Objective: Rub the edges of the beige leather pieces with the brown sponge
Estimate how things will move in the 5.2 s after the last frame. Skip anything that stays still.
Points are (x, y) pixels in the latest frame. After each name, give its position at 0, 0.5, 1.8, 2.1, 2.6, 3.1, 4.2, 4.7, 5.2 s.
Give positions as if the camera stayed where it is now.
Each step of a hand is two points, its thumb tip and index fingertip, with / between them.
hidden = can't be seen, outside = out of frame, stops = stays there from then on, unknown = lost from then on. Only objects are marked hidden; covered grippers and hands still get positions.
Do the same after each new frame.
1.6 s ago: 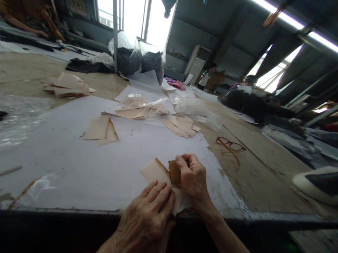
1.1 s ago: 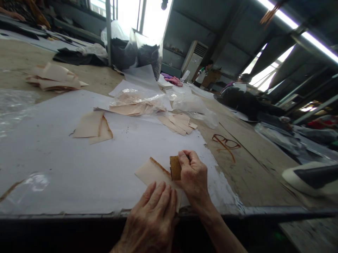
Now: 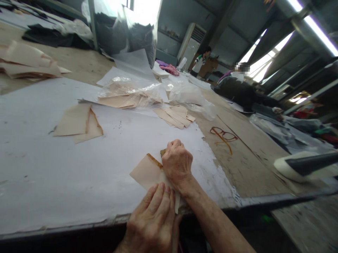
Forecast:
brown sponge: (164, 155) (169, 170) (167, 167) (162, 162) (161, 159) (160, 152) (160, 158) (163, 149) (160, 162)
right hand: (171, 144)/(171, 147) (178, 150)/(175, 155) (176, 149)/(172, 154) (171, 150)/(171, 153) (170, 147)/(170, 151) (169, 141)/(169, 144) (169, 146)/(169, 150) (173, 137)/(171, 141) (169, 149)/(168, 154)

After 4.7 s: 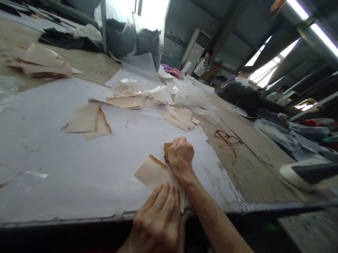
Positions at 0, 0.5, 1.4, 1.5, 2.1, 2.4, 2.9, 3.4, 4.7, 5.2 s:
brown sponge: (167, 151) (165, 163) (171, 146) (173, 155) (163, 160) (161, 151) (167, 169) (162, 155) (166, 144) (163, 160)
right hand: (178, 139)/(176, 144) (174, 151)/(173, 156) (179, 136)/(174, 143) (179, 140)/(175, 147) (172, 145)/(172, 151) (170, 139)/(169, 143) (175, 152)/(173, 158) (172, 142)/(171, 146) (175, 134)/(173, 138) (173, 147)/(172, 152)

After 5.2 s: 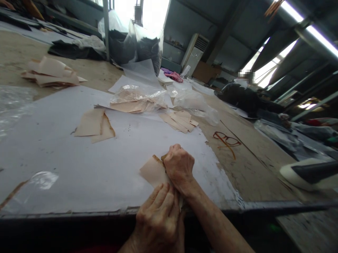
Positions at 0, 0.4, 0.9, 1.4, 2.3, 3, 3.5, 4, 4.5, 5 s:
brown sponge: (164, 160) (163, 152) (174, 161) (171, 164) (163, 159) (175, 157) (163, 156) (180, 146) (163, 160) (160, 153)
left hand: (179, 207)/(184, 191) (178, 206)/(182, 191) (178, 208)/(181, 193) (178, 205)/(182, 191) (178, 201)/(183, 190) (179, 207)/(184, 194) (180, 202)/(184, 191) (179, 206)/(185, 194) (178, 205)/(185, 194) (176, 201)/(183, 191)
right hand: (173, 147)/(172, 152) (173, 140)/(172, 144) (186, 144)/(181, 149) (178, 147)/(176, 152) (171, 146)/(171, 152) (183, 141)/(178, 148) (171, 144)/(171, 148) (188, 134)/(183, 140) (171, 147)/(171, 152) (169, 141)/(169, 145)

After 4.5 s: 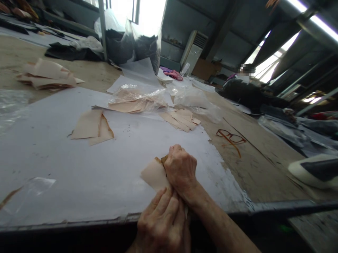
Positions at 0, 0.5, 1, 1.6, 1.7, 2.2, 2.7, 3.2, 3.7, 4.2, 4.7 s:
brown sponge: (164, 162) (161, 155) (172, 151) (163, 158) (161, 152) (173, 161) (161, 152) (189, 152) (185, 172) (182, 154) (182, 151)
beige leather piece: (162, 182) (162, 180) (167, 187) (166, 185) (166, 184) (168, 187) (174, 196) (177, 199) (170, 185) stops
left hand: (181, 211)/(188, 199) (179, 207)/(186, 196) (176, 216)/(189, 201) (176, 211)/(188, 200) (175, 211)/(187, 201) (176, 217)/(190, 205) (188, 217)/(191, 213) (187, 225)/(195, 227) (186, 210)/(189, 197) stops
right hand: (172, 149)/(171, 154) (169, 141)/(169, 146) (181, 137)/(176, 145) (171, 143)/(171, 149) (170, 141)/(170, 146) (179, 142)/(175, 149) (170, 141)/(170, 145) (189, 139)/(188, 146) (189, 153)/(185, 162) (187, 141)/(183, 147) (188, 142)/(186, 142)

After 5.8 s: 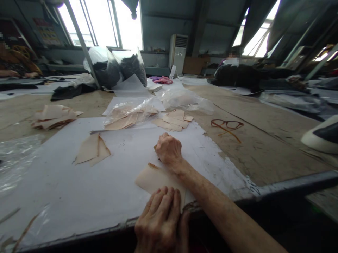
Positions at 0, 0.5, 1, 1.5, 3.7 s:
brown sponge: (157, 150) (154, 149) (154, 158) (165, 159) (175, 175)
beige leather piece: (160, 185) (159, 187) (160, 186) (163, 187) (123, 199)
left hand: (180, 209)/(181, 193) (180, 211)/(181, 193) (180, 212)/(182, 193) (178, 210)/(184, 198) (110, 205)/(114, 198)
right hand: (164, 139)/(163, 141) (159, 139)/(160, 140) (157, 146)/(159, 146) (169, 143)/(168, 149) (177, 155)/(175, 162)

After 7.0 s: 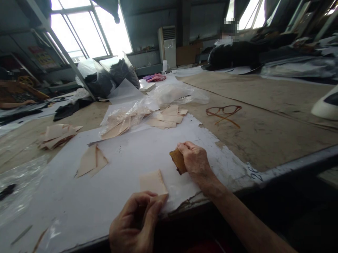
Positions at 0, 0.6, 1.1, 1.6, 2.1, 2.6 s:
brown sponge: (178, 160) (182, 161) (184, 158) (180, 161) (170, 168) (167, 167)
beige leather piece: (154, 190) (159, 187) (163, 185) (158, 185) (157, 186) (154, 185)
right hand: (181, 143)/(179, 151) (187, 145)/(184, 152) (185, 140)/(183, 149) (178, 143)/(179, 152) (168, 149)/(171, 160) (168, 151)/(171, 156)

